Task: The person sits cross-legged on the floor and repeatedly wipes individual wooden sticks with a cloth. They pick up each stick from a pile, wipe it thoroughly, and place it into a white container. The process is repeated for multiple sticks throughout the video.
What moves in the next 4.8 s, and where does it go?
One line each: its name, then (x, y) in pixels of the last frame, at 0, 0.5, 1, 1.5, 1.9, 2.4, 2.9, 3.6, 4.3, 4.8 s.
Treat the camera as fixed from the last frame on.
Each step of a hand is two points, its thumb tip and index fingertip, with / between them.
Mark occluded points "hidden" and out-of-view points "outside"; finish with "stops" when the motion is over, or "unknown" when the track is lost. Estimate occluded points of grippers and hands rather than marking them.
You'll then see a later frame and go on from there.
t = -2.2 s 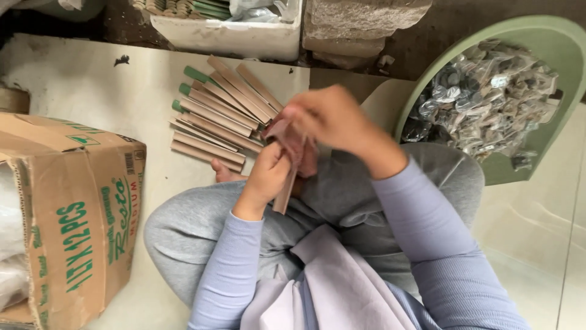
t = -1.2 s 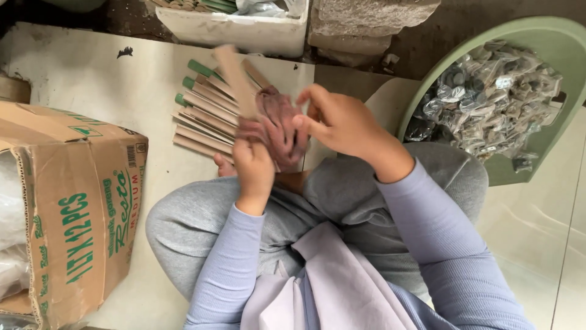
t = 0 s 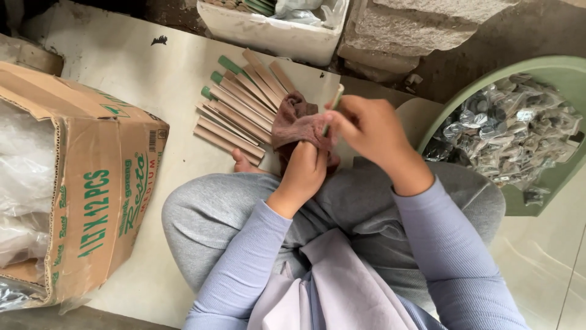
reddish-brown cloth: (300, 126) (293, 130) (276, 121) (253, 120) (293, 134) (312, 153) (301, 141) (276, 136) (273, 124) (280, 117)
green-backed wooden stick: (330, 117) (351, 70) hidden hidden hidden hidden hidden hidden hidden hidden
green-backed wooden stick: hidden hidden hidden hidden hidden hidden hidden (261, 55) (287, 135) (286, 134)
left hand: (323, 141)/(333, 129) (334, 134)/(341, 140) (301, 118)/(309, 118) (268, 120)/(276, 130) (286, 144)/(289, 161) (283, 150)/(286, 161) (294, 147)/(297, 152) (292, 141)/(296, 141) (261, 130)/(266, 124) (260, 125)/(266, 116)
right hand: (323, 115)/(339, 121) (371, 4)/(372, 27) outside unknown

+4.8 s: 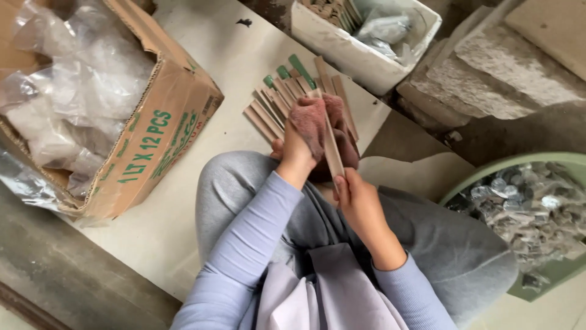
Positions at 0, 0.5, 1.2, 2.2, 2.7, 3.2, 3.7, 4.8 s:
reddish-brown cloth: (325, 126) (329, 148) (351, 167) (347, 167) (355, 165) (359, 168) stops
green-backed wooden stick: (330, 142) (332, 175) (361, 197) (412, 172) (410, 176) (463, 187) (434, 177) (416, 181)
left hand: (304, 127)/(313, 121) (331, 132)/(325, 121) (378, 175)/(394, 168) (377, 183)/(378, 184) (381, 182)/(373, 186) (386, 192)/(384, 194) (377, 194)/(356, 191) (381, 201)/(362, 203)
right hand: (338, 177)/(339, 187) (362, 161)/(359, 157) (377, 163)/(385, 151) (455, 148)/(454, 148) (457, 153)/(453, 174) (567, 183)/(533, 199) (501, 155)/(484, 181) (467, 154)/(446, 169)

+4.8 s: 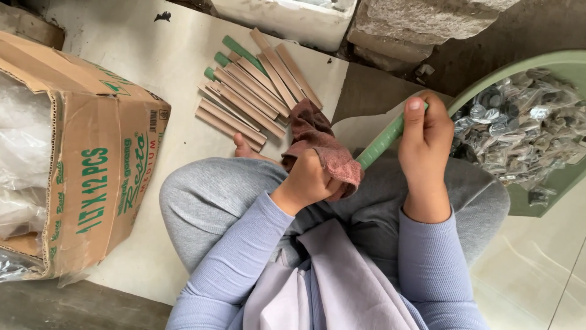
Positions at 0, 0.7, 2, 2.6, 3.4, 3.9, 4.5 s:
reddish-brown cloth: (320, 147) (328, 148) (283, 114) (283, 112) (303, 127) (309, 127) (301, 123)
green-backed wooden stick: (380, 145) (368, 170) hidden hidden hidden hidden hidden
green-backed wooden stick: (299, 76) (299, 76) (299, 76) (299, 76) (287, 76) (280, 86) (324, 130)
left hand: (352, 176)/(334, 183) (361, 180)/(352, 182) (274, 110)/(293, 133) (277, 115)/(294, 107) (289, 109)/(312, 132) (315, 123)/(324, 115) (320, 117)/(318, 116)
right hand: (424, 100)/(408, 122) (423, 116)/(392, 142) unknown

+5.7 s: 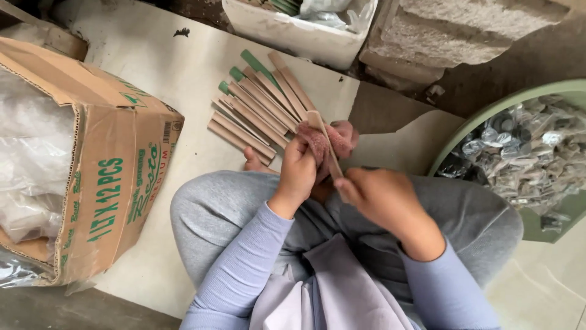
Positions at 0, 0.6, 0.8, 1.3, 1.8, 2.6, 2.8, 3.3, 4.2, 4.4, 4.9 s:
reddish-brown cloth: (328, 142) (334, 170) (338, 167) (340, 162) (345, 172) (327, 167) (337, 170) (316, 156) (290, 134) (294, 139) (303, 151)
green-backed wooden stick: (328, 151) (487, 145) (515, 162) (370, 187) (362, 188) (351, 196) (354, 196) (319, 168) (298, 167) (287, 165) (295, 166)
left hand: (317, 134)/(318, 155) (373, 212)/(367, 216) (370, 191)/(359, 199) (365, 183)/(370, 168) (354, 175)/(364, 177) (360, 176)/(358, 199) (365, 176)/(361, 188) (309, 136)/(323, 160) (268, 112)/(286, 126) (264, 125)/(286, 126) (320, 138)/(319, 153)
right hand: (343, 182)/(353, 184) (566, 137)/(541, 145) outside (367, 142)/(365, 147) (387, 120)/(375, 136) (380, 132)/(348, 150) (370, 133)/(343, 140) (319, 211)/(327, 207) (308, 201)/(307, 191) (304, 196)/(294, 206) (333, 175)/(330, 187)

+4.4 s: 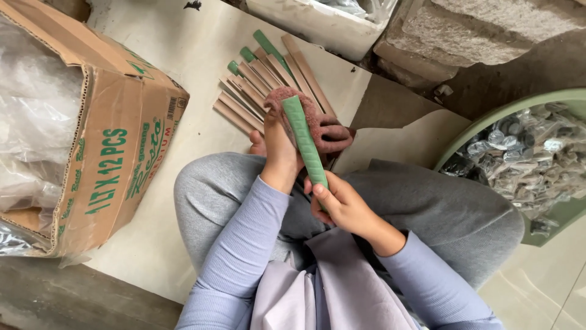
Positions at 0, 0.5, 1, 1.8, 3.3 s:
reddish-brown cloth: (311, 124) (327, 136) (344, 144) (344, 153) (301, 123)
green-backed wooden stick: (307, 148) (325, 148) (372, 142) (427, 144) hidden
left hand: (283, 107)/(304, 110) (346, 123)/(342, 138) (378, 147)/(376, 159) (366, 171)/(352, 180) (314, 108)/(327, 128)
right hand: (317, 183)/(306, 192) (349, 164)/(342, 177) (388, 134)/(374, 134) (482, 118)/(451, 122) (306, 79)/(314, 74)

